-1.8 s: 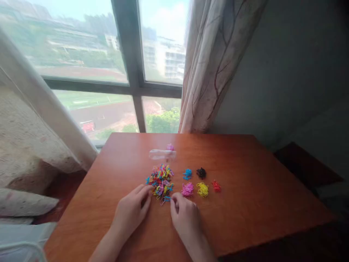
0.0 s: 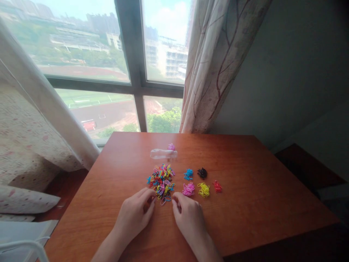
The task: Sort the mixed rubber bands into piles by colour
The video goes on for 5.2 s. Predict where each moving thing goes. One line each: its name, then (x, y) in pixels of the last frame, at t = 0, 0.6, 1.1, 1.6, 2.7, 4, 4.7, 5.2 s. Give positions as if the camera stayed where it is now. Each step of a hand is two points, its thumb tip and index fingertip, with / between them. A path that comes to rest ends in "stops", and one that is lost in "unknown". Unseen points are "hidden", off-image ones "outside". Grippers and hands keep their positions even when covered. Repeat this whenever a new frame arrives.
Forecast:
pink rubber band: (164, 202) (164, 201) (181, 191) (186, 190) hidden hidden hidden hidden
blue rubber band: (168, 199) (168, 199) hidden hidden (190, 175) hidden hidden hidden
black rubber band: hidden hidden hidden hidden (165, 200) (170, 200) (204, 171) hidden
left hand: (153, 199)/(156, 200) (160, 205)/(161, 207) (175, 193)/(177, 197) (180, 190)/(180, 196) (153, 205)/(156, 206) stops
right hand: (177, 202)/(173, 201) (174, 203)/(172, 206) (177, 207)/(173, 210) (177, 213)/(173, 216) (192, 175)/(191, 177) (175, 203)/(172, 205) (208, 173)/(206, 173) (184, 199)/(180, 201)

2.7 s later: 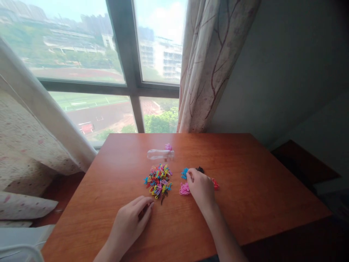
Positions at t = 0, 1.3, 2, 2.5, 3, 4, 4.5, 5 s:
black rubber band: (162, 200) (167, 200) (201, 170) hidden hidden hidden hidden hidden
yellow rubber band: hidden hidden hidden (155, 197) (155, 196) (198, 185) hidden hidden
left hand: (150, 205)/(153, 206) (152, 205)/(155, 206) (152, 205)/(155, 207) (152, 204)/(154, 204) (153, 197)/(155, 197) (193, 188)/(195, 191) (175, 181)/(177, 184) (150, 196)/(151, 197)
right hand: (189, 175)/(188, 176) (172, 202)/(169, 205) (204, 172)/(203, 172) (181, 198)/(177, 200) (175, 208)/(169, 211) (176, 212)/(171, 214) (174, 210)/(170, 212) (174, 199)/(171, 193)

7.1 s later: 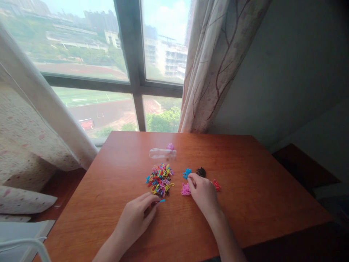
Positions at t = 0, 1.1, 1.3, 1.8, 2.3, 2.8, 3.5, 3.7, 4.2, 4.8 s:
blue rubber band: (162, 201) (187, 173) hidden hidden hidden hidden hidden hidden hidden hidden
pink rubber band: hidden hidden hidden (163, 189) (164, 190) (186, 196) (187, 198) (186, 198) (187, 195) hidden
left hand: (154, 205)/(160, 204) (179, 171)/(181, 173) (162, 176)/(163, 175) (152, 195)/(154, 194) (152, 196)/(156, 195) (153, 196)/(155, 195) (152, 196)/(155, 195) (152, 196)/(155, 195) (152, 196)/(155, 195) (158, 195)/(158, 195)
right hand: (191, 179)/(188, 180) (178, 215)/(172, 218) (177, 212)/(172, 213) (166, 201)/(168, 196) (168, 197)/(166, 201) (191, 198)/(188, 201) (194, 196)/(192, 201) (192, 198)/(189, 202) (192, 202)/(185, 198) (174, 203)/(169, 204)

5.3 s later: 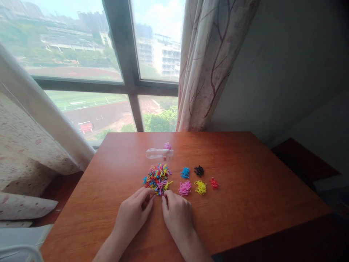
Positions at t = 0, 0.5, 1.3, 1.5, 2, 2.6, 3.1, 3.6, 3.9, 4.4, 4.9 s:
black rubber band: hidden (162, 194) (164, 193) (181, 182) (201, 171) hidden hidden hidden hidden hidden hidden
black rubber band: hidden hidden hidden hidden hidden (153, 193) (167, 182) (199, 167) hidden hidden hidden
left hand: (151, 197)/(155, 196) (151, 197)/(154, 197) (150, 197)/(152, 198) (149, 198)/(152, 198) (150, 198)/(153, 198) (151, 198)/(154, 197) (164, 191)/(166, 190) (197, 168)/(198, 165) (187, 169)/(190, 166) (149, 192)/(150, 192) (148, 198)/(152, 197)
right hand: (167, 197)/(164, 199) (167, 198)/(164, 199) (168, 197)/(165, 199) (184, 185)/(182, 189) (206, 171)/(204, 173) (203, 179)/(198, 178) (182, 207)/(175, 208) (180, 209)/(171, 208) (180, 211)/(171, 209) (175, 204)/(171, 200) (172, 194)/(169, 190)

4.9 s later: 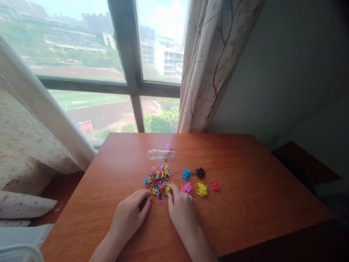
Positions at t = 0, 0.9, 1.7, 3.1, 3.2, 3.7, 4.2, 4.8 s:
pink rubber band: (162, 202) (162, 202) (162, 202) (185, 192) (188, 191) hidden hidden hidden
yellow rubber band: (169, 188) (205, 188) (203, 190) hidden hidden hidden hidden hidden
pink rubber band: hidden hidden hidden hidden hidden (155, 197) (156, 195) (186, 187)
left hand: (149, 199)/(152, 198) (150, 199)/(152, 198) (150, 199)/(152, 199) (150, 200)/(153, 200) (151, 200)/(154, 200) (151, 199)/(155, 196) (154, 198)/(157, 197) (184, 189)/(187, 192)
right hand: (173, 195)/(170, 192) (207, 188)/(206, 193) (204, 192)/(203, 195) (187, 194)/(184, 197) (191, 192)/(188, 194) (181, 203)/(177, 207) (178, 208)/(174, 212) (177, 216)/(172, 222)

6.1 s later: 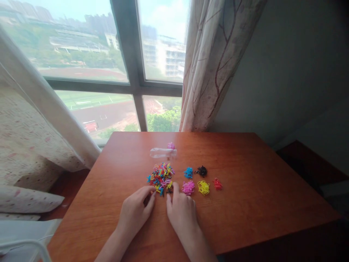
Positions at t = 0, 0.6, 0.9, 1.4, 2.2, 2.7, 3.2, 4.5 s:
black rubber band: (170, 190) (175, 185) hidden hidden hidden hidden hidden hidden
yellow rubber band: (171, 186) (175, 185) (179, 180) (181, 176) (208, 190) (206, 190) hidden hidden
right hand: (173, 197)/(173, 189) (178, 188)/(176, 190) (183, 181)/(182, 183) (185, 178)/(183, 180) (211, 193)/(208, 195) (211, 193)/(207, 193) (180, 203)/(175, 204) (178, 195)/(176, 198)

